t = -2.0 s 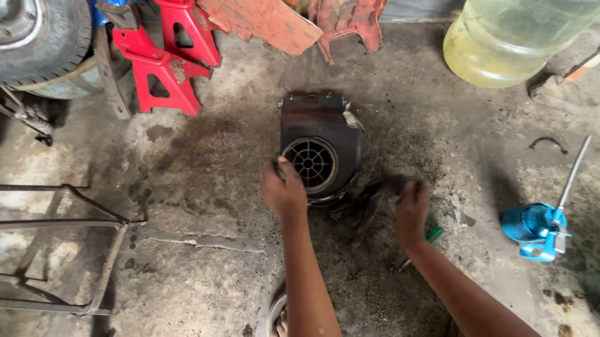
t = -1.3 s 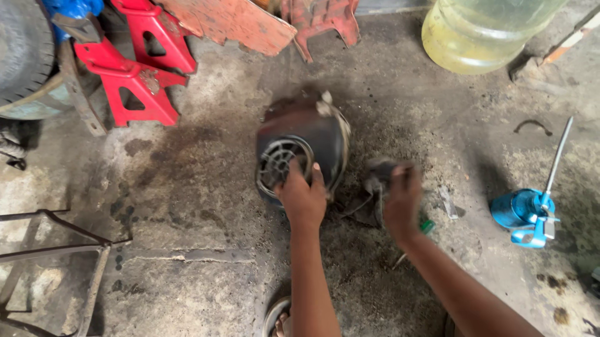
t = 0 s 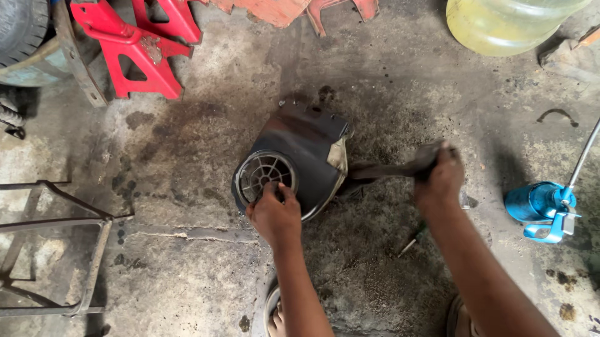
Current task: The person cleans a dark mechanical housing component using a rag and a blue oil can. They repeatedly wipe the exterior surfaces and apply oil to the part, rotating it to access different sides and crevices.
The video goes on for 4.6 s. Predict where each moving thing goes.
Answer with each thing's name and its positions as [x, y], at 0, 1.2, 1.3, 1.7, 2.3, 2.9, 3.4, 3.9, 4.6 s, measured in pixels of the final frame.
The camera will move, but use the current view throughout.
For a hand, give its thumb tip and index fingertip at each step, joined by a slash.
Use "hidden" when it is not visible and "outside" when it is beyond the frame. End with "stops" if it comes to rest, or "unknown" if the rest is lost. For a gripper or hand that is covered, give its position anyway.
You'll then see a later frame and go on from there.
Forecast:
dark housing with round fan grille: [295, 161] [296, 176] [297, 168] [294, 159] stops
dirty grey rag: [412, 168] [358, 188] [354, 188] [355, 171] [354, 167] [349, 171] [347, 169] [335, 190] [323, 211]
left hand: [281, 185]/[280, 188] [332, 214]/[292, 197] [332, 205]/[291, 187] [320, 196]/[289, 178] [321, 199]/[288, 179] [318, 197]/[288, 179] [317, 200]/[287, 178] [309, 192]/[288, 175] [304, 192]/[287, 176]
right hand: [450, 143]/[440, 138] [353, 197]/[345, 198] [345, 205]/[336, 212] [345, 181]/[338, 183] [346, 177]/[338, 174] [336, 185]/[338, 177] [332, 183]/[328, 174] [316, 207]/[311, 202] [318, 217]/[308, 207]

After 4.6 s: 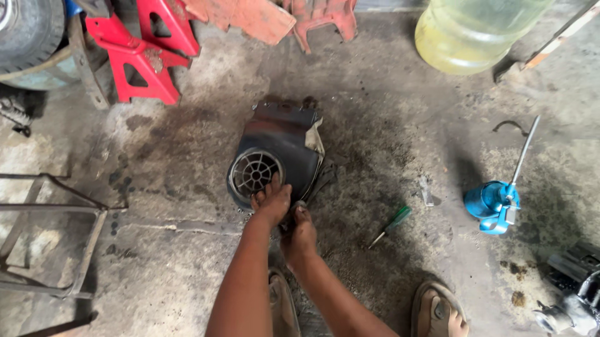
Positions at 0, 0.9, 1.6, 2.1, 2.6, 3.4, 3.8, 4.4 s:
dark housing with round fan grille: [277, 156] [282, 149] [291, 148] [284, 149] [284, 142] [273, 145] [274, 150] [275, 154]
dirty grey rag: [305, 203] [408, 151] [335, 143] [336, 156] [334, 146] [312, 133] [325, 147] [313, 181]
left hand: [289, 186]/[275, 172] [269, 155]/[262, 151] [249, 150]/[255, 149] [245, 141]/[243, 140] [243, 140]/[241, 137] [237, 149]/[237, 145] [239, 147]/[238, 141] [243, 156]/[246, 146]
right hand: [299, 207]/[291, 200] [445, 151]/[430, 144] [335, 164]/[331, 165] [339, 170]/[339, 168] [338, 160]/[337, 157] [310, 152]/[306, 153] [330, 143]/[325, 144] [326, 173]/[316, 174]

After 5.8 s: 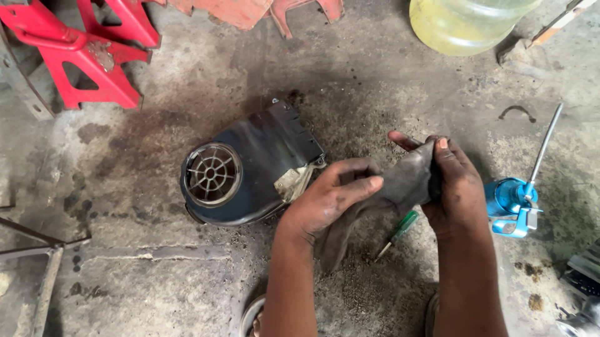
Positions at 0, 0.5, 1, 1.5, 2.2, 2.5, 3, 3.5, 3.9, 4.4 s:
dark housing with round fan grille: [255, 167] [255, 167] [255, 167] [255, 167] [252, 167] [260, 185] stops
dirty grey rag: [398, 185] [363, 179] [379, 190] [409, 167] [303, 189] [317, 192] [312, 198] [313, 195] [318, 197] [317, 187]
left hand: [380, 181]/[374, 170] [349, 147]/[354, 140] [343, 151]/[344, 150] [402, 197]/[399, 198] [250, 164]/[212, 162] [270, 188]/[230, 180] [271, 193]/[231, 181] [274, 194]/[232, 181] stops
right hand: [447, 140]/[426, 143] [420, 168]/[370, 177] [393, 163]/[383, 162] [414, 159]/[417, 151] [298, 202]/[297, 187] [319, 204]/[313, 190] [324, 209]/[304, 197] [326, 208]/[312, 196] [330, 211]/[312, 199] [328, 194]/[317, 183]

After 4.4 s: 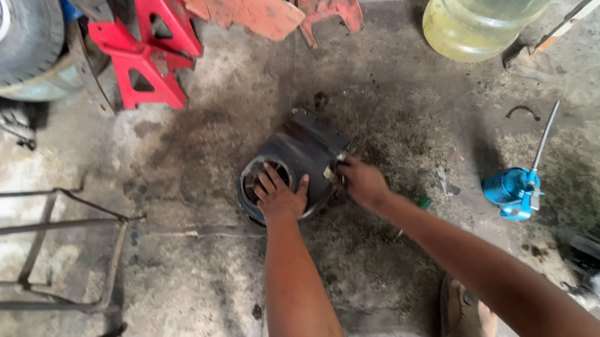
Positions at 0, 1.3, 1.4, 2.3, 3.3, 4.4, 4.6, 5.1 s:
dark housing with round fan grille: [296, 163] [297, 168] [297, 167] [296, 164] [294, 165] [298, 166] [303, 164] [324, 161]
dirty grey rag: [340, 173] [346, 174] [341, 179] [346, 171] [344, 169] [347, 176] [347, 177] [362, 184]
left hand: [306, 178]/[267, 167] [305, 180]/[266, 169] [306, 179]/[265, 168] [305, 178]/[265, 167] [309, 174]/[269, 163] [309, 175]/[269, 165] [307, 166]/[279, 162] [320, 159]/[297, 154]
right hand: [350, 180]/[340, 170] [353, 180]/[343, 168] [355, 192]/[338, 180] [352, 182]/[335, 169] [350, 176]/[340, 163] [354, 186]/[343, 172] [354, 184]/[346, 170] [365, 197]/[354, 186]

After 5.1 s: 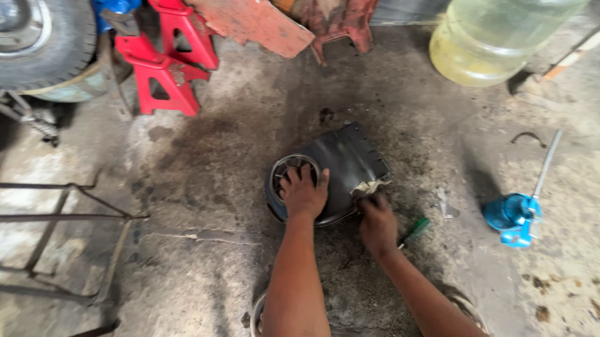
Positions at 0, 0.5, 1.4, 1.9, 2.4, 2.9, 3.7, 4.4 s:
dirty grey rag: [367, 200] [365, 201] [375, 195] [370, 196] [371, 204] [376, 193] [375, 205] [366, 213]
right hand: [370, 214]/[360, 201] [374, 218]/[362, 200] [371, 208]/[365, 199] [371, 205]/[362, 196] [374, 221]/[371, 204] [381, 209]/[375, 189] [370, 220]/[373, 204] [375, 208]/[376, 197]

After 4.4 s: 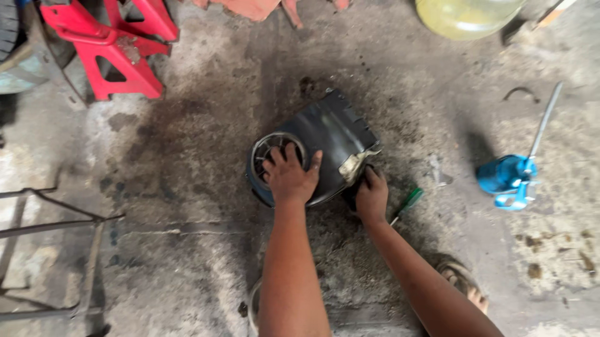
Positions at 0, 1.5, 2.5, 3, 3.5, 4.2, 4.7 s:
dark housing with round fan grille: [316, 148] [316, 152] [307, 158] [292, 145] [290, 141] [287, 138] [274, 141]
dirty grey rag: [356, 187] [469, 147] stops
blue oil can with long spout: [507, 179] [507, 179] [462, 162] [406, 179] [407, 171] [411, 165] [544, 201]
left hand: [320, 155]/[289, 146] [315, 158]/[286, 148] [252, 115]/[258, 142] [250, 104]/[250, 117] [245, 103]/[245, 117] [247, 104]/[241, 122] [249, 110]/[238, 132]
right hand: [365, 181]/[365, 169] [548, 177]/[571, 176] [531, 156]/[505, 167] [458, 156]/[449, 166] [451, 149]/[445, 165] [471, 149]/[461, 160] [561, 195]/[551, 191]

